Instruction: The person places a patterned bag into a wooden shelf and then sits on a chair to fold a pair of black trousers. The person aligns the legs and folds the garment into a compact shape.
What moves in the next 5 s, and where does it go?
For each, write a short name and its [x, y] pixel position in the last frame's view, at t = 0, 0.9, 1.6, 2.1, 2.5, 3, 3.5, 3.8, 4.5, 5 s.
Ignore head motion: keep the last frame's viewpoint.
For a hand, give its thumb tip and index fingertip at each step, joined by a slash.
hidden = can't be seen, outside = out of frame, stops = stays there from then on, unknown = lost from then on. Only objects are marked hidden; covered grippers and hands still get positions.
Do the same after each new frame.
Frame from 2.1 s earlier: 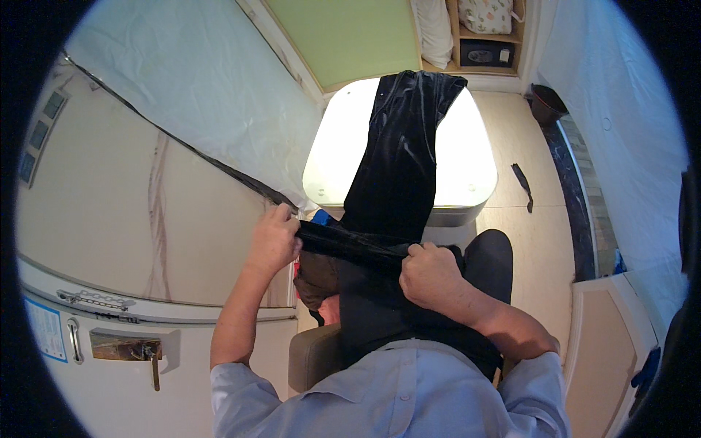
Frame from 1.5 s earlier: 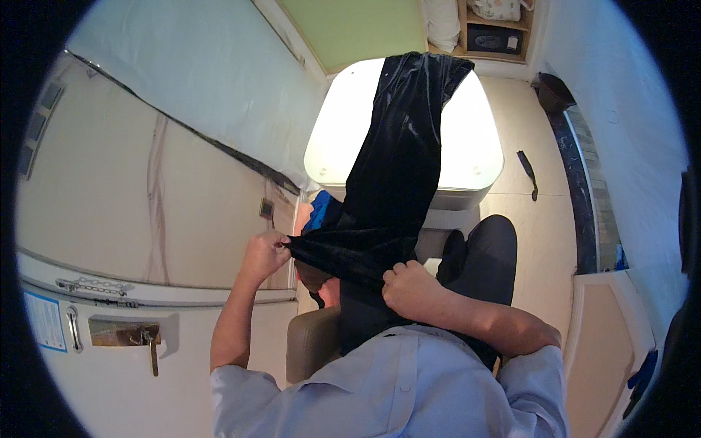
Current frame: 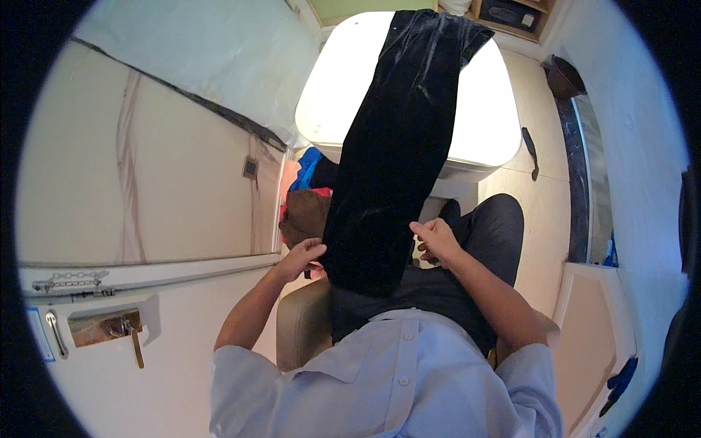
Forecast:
black velvet trousers: [394, 153] [394, 149] [389, 157] [394, 143] [400, 127] [372, 98] [345, 118] [336, 123] [338, 81] [334, 78]
left hand: [323, 246]/[325, 246] [311, 255]/[318, 243] [302, 252]/[318, 250] [290, 238]/[303, 229] [295, 239]/[306, 228] [170, 218]/[187, 197] [86, 282]/[86, 257] [103, 266]/[109, 242] [136, 210]/[149, 203] [130, 198]/[141, 190]
right hand: [411, 225]/[419, 239] [376, 258]/[380, 260] [361, 283]/[365, 289] [352, 279]/[355, 287] [348, 275]/[348, 281] [397, 147]/[370, 164] [403, 88]/[392, 100] [416, 84]/[417, 99] [414, 13]/[432, 11] [455, 13]/[463, 14]

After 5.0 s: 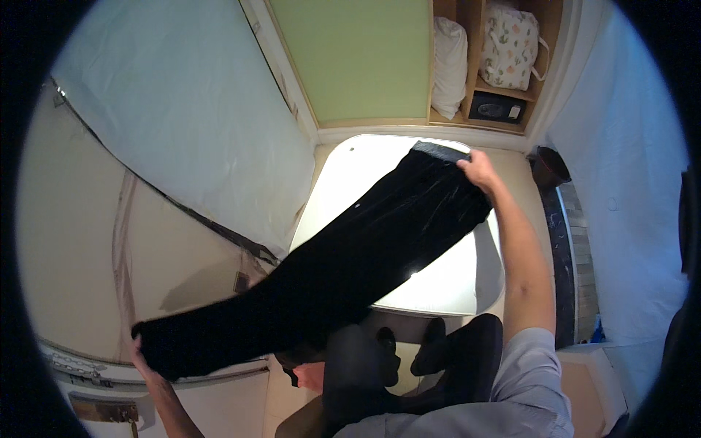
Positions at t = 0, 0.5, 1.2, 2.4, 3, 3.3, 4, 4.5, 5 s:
black velvet trousers: [334, 272] [383, 251] [383, 251] [366, 257] [417, 362] [393, 414] [403, 387] [429, 387] [404, 367]
left hand: [137, 334]/[146, 324] [176, 241]/[187, 237] [219, 255]/[225, 253] [148, 243]/[161, 234] [42, 305]/[45, 282] unknown
right hand: [459, 162]/[467, 158] [557, 196]/[564, 195] [469, 218]/[468, 201] [452, 294]/[429, 297] [552, 286]/[541, 270] [581, 315]/[573, 298] [464, 179]/[447, 183] [429, 395]/[398, 390] outside/[407, 428]

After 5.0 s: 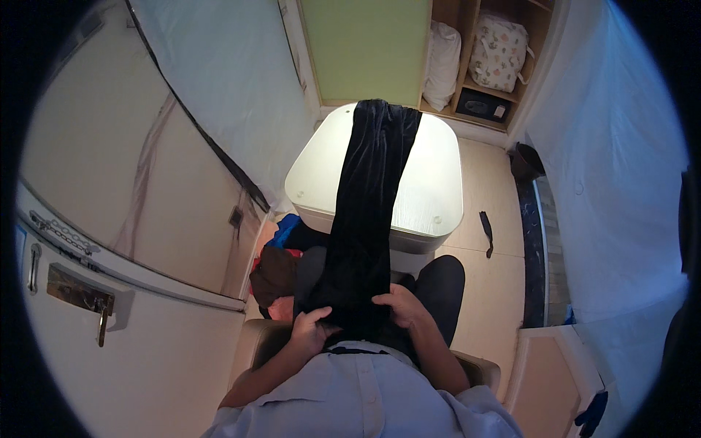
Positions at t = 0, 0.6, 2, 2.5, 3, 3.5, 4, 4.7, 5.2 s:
black velvet trousers: [365, 208] [369, 208] [404, 18] [398, 116] [376, 211] [370, 225] [376, 223] [381, 184] [393, 154]
left hand: [328, 308]/[329, 297] [327, 279]/[334, 277] outside [339, 84]/[341, 90] [327, 275]/[328, 283] [311, 327]/[303, 300] [299, 331]/[326, 323] [315, 263]/[336, 256] [352, 153]/[355, 157]
right hand: [373, 298]/[366, 290] [382, 294]/[371, 277] outside [465, 121]/[454, 115] [404, 308]/[405, 307] [399, 348]/[413, 328] [413, 344]/[396, 333] [428, 269]/[417, 259] [428, 167]/[429, 175]

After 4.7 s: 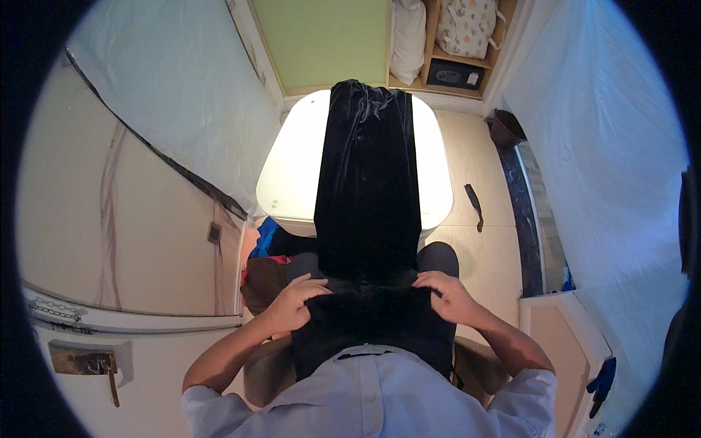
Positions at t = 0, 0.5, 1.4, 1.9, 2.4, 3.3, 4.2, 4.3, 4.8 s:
black velvet trousers: [368, 203] [375, 156] [366, 171] [364, 190] [381, 189] [349, 161] [348, 162] [359, 165] [359, 170]
left hand: [308, 305]/[329, 294] [327, 163]/[332, 167] [343, 238]/[352, 238] [303, 219]/[312, 214] [292, 262]/[300, 258] [237, 190]/[240, 196] [250, 148]/[246, 150] [265, 158]/[251, 149] [353, 188]/[347, 163]
right hand: [432, 292]/[420, 283] [417, 166]/[419, 175] [408, 211]/[420, 215] [368, 271]/[367, 270] [327, 286]/[322, 288] [421, 115]/[437, 121] [464, 154]/[467, 159] [462, 159]/[461, 167] [463, 155]/[458, 157]

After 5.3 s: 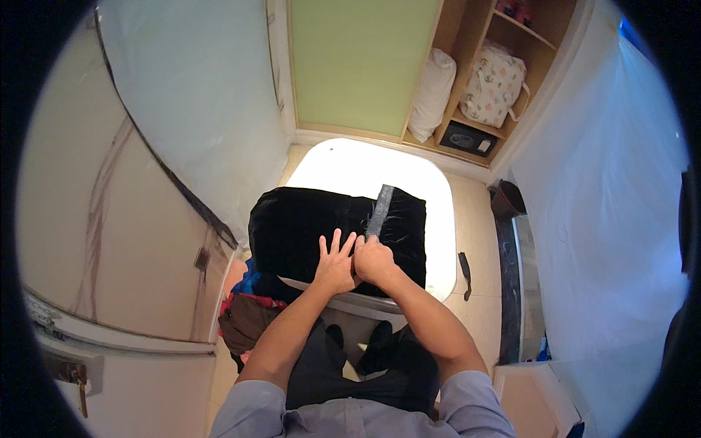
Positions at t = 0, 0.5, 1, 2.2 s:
left hand: [363, 271]/[361, 243] [358, 271]/[355, 248] [370, 258]/[364, 253] [361, 272]/[355, 270]
right hand: [359, 254]/[365, 242] [415, 237]/[422, 246] [409, 240]/[416, 245] [374, 258]/[382, 235]

